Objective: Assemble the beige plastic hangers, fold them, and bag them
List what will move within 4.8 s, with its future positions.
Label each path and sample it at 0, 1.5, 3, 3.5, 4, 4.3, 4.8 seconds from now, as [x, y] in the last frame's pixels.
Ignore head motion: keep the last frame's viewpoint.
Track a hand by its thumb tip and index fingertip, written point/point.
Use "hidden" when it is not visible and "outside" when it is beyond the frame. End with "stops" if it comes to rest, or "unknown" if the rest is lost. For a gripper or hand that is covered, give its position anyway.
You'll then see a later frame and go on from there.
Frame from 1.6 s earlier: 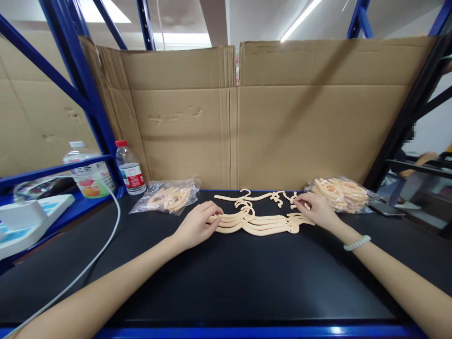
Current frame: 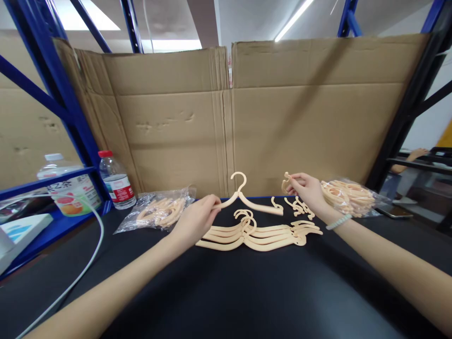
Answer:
beige plastic hanger: [239, 195] [236, 212] [240, 219] [240, 220] [241, 220] [240, 220] [239, 214]
beige hanger extension piece: [287, 183] [292, 209] [292, 210] [291, 209] [291, 204] [292, 203] [297, 203]
left hand: [218, 207]/[219, 209] [219, 228]/[223, 225] [220, 229]/[226, 228] [220, 230]/[226, 228] stops
right hand: [288, 179]/[286, 182] [285, 215]/[290, 220] [283, 216]/[290, 221] [283, 216]/[292, 222] [280, 216]/[289, 220] [280, 216]/[290, 219] [282, 213]/[289, 215]

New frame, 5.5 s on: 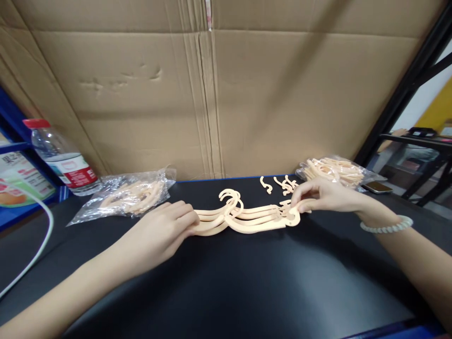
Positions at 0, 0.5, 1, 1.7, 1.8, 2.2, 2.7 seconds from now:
beige plastic hanger: [227, 218] [229, 227] stops
beige hanger extension piece: [298, 211] [299, 223] [301, 226] [301, 226] [301, 226] [301, 226] hidden
bunch of beige hanger extension pieces: [279, 185] [279, 185] [279, 185] [266, 183] [264, 182] [264, 179] [271, 180]
left hand: [195, 225]/[193, 234] [202, 234]/[204, 239] [225, 257]/[232, 222] [223, 262]/[231, 226] [223, 262]/[231, 227] [223, 263]/[231, 227] [227, 265]/[230, 225]
right hand: [296, 210]/[294, 212] [290, 212]/[289, 214] [280, 196]/[275, 183] [261, 186]/[263, 182] [261, 187]/[262, 182] [265, 183]/[264, 178] [269, 239]/[264, 204]

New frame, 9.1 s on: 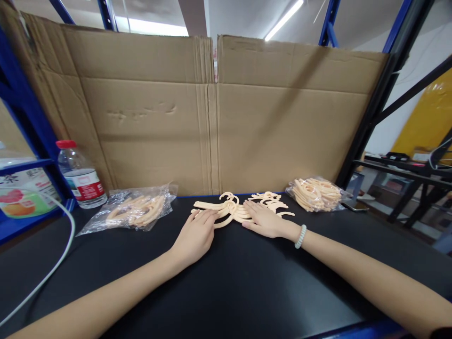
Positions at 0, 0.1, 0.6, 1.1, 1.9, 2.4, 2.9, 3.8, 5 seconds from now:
beige plastic hanger: [232, 217] [235, 218] [236, 217] [236, 217] [236, 217] [239, 220] [256, 207] [260, 216] [259, 224]
beige hanger extension piece: [282, 214] [285, 214] [285, 214] [285, 214] [285, 214] [288, 215] [292, 215] [300, 215] [302, 213]
beige hanger extension piece: hidden hidden hidden [268, 192] [222, 232] [186, 217] [181, 226] [181, 221] [186, 224]
left hand: [211, 227]/[222, 217] [218, 232]/[225, 217] [222, 244]/[234, 227] [221, 245]/[233, 227] [233, 229]/[234, 236] [202, 220]/[196, 223] [203, 229]/[199, 225] [202, 224]/[197, 229] [203, 231]/[195, 236]
right hand: [242, 224]/[242, 205] [245, 224]/[245, 205] [260, 191]/[259, 187] [266, 187]/[267, 188] [233, 225]/[229, 234] [251, 226]/[252, 228] [259, 215]/[259, 210] [264, 218]/[258, 216] [264, 221]/[257, 221]

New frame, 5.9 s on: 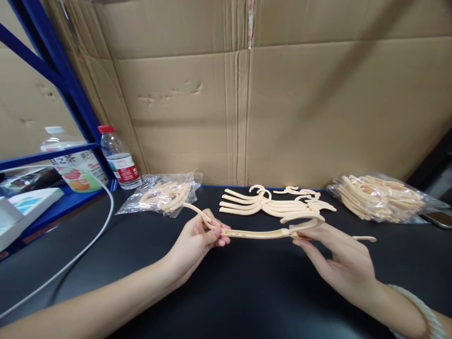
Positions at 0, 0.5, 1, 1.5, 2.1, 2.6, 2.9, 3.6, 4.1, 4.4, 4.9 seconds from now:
beige plastic hanger: [288, 233] [292, 212] [294, 203] [273, 229] [271, 233] [270, 228] stops
beige hanger extension piece: [363, 239] [372, 252] [378, 251] [365, 251] [345, 233] [350, 238] [345, 235] stops
beige hanger extension piece: [203, 218] [201, 224] [214, 211] [205, 226] [202, 225] stops
left hand: [232, 230]/[216, 230] [233, 227]/[218, 230] [252, 287]/[263, 295] [256, 307]/[267, 265] [252, 302]/[264, 264] [251, 289]/[261, 260] [250, 291]/[260, 261] [250, 291]/[261, 261] [250, 300]/[268, 276] [249, 300]/[268, 279] [249, 302]/[268, 281]
right hand: [301, 236]/[297, 236] [300, 227]/[300, 217] [304, 217]/[301, 210] [290, 240]/[281, 237] [288, 241]/[278, 240] [285, 237]/[280, 234] [293, 238]/[289, 229] [300, 233]/[295, 233] [317, 206]/[311, 205] [326, 192]/[316, 187] [308, 191]/[308, 188]

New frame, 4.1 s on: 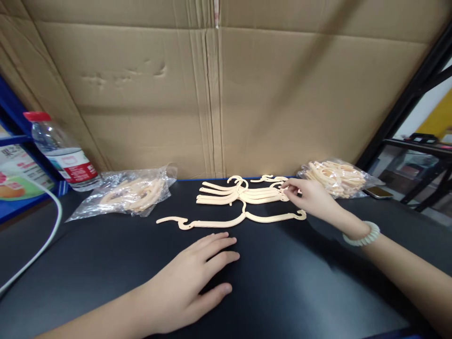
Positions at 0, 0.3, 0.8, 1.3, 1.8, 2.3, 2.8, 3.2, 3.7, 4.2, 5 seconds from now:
beige plastic hanger: [238, 197] [238, 197] [238, 197] [238, 197] [238, 197] [238, 197] [239, 198] [241, 184] [275, 194] [276, 202] [270, 205]
beige hanger extension piece: hidden hidden [284, 179] [286, 176] [252, 173] [201, 226] [200, 227] [178, 215] [164, 198] [176, 196] [179, 199]
left hand: [225, 286]/[242, 261] [225, 286]/[243, 263] [225, 288]/[243, 265] [225, 288]/[243, 265] [227, 262]/[236, 247] [218, 232]/[215, 243] [222, 237]/[216, 243] [206, 221]/[205, 225] [190, 204]/[188, 206] [191, 208]/[187, 211] [194, 214]/[189, 218]
right hand: [287, 191]/[282, 192] [294, 178]/[286, 175] [281, 180]/[280, 176] [286, 175]/[287, 175] [264, 184]/[263, 182] [232, 216]/[232, 219] [260, 201]/[260, 204] [265, 191]/[267, 194] [279, 201]/[274, 196] [282, 204]/[275, 203] [282, 210]/[275, 205]

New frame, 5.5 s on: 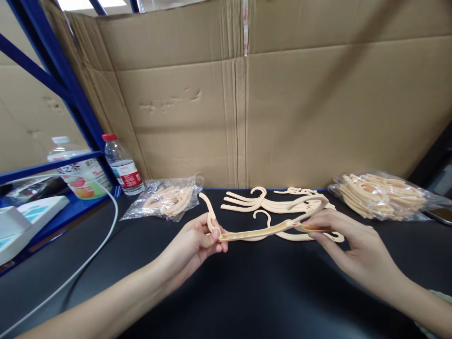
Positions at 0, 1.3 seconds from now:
beige plastic hanger: [293, 223] [276, 211]
beige hanger extension piece: [211, 215] [205, 230]
left hand: [227, 236]/[216, 234] [254, 316]/[281, 316]
right hand: [314, 230]/[305, 228] [304, 232]/[298, 229]

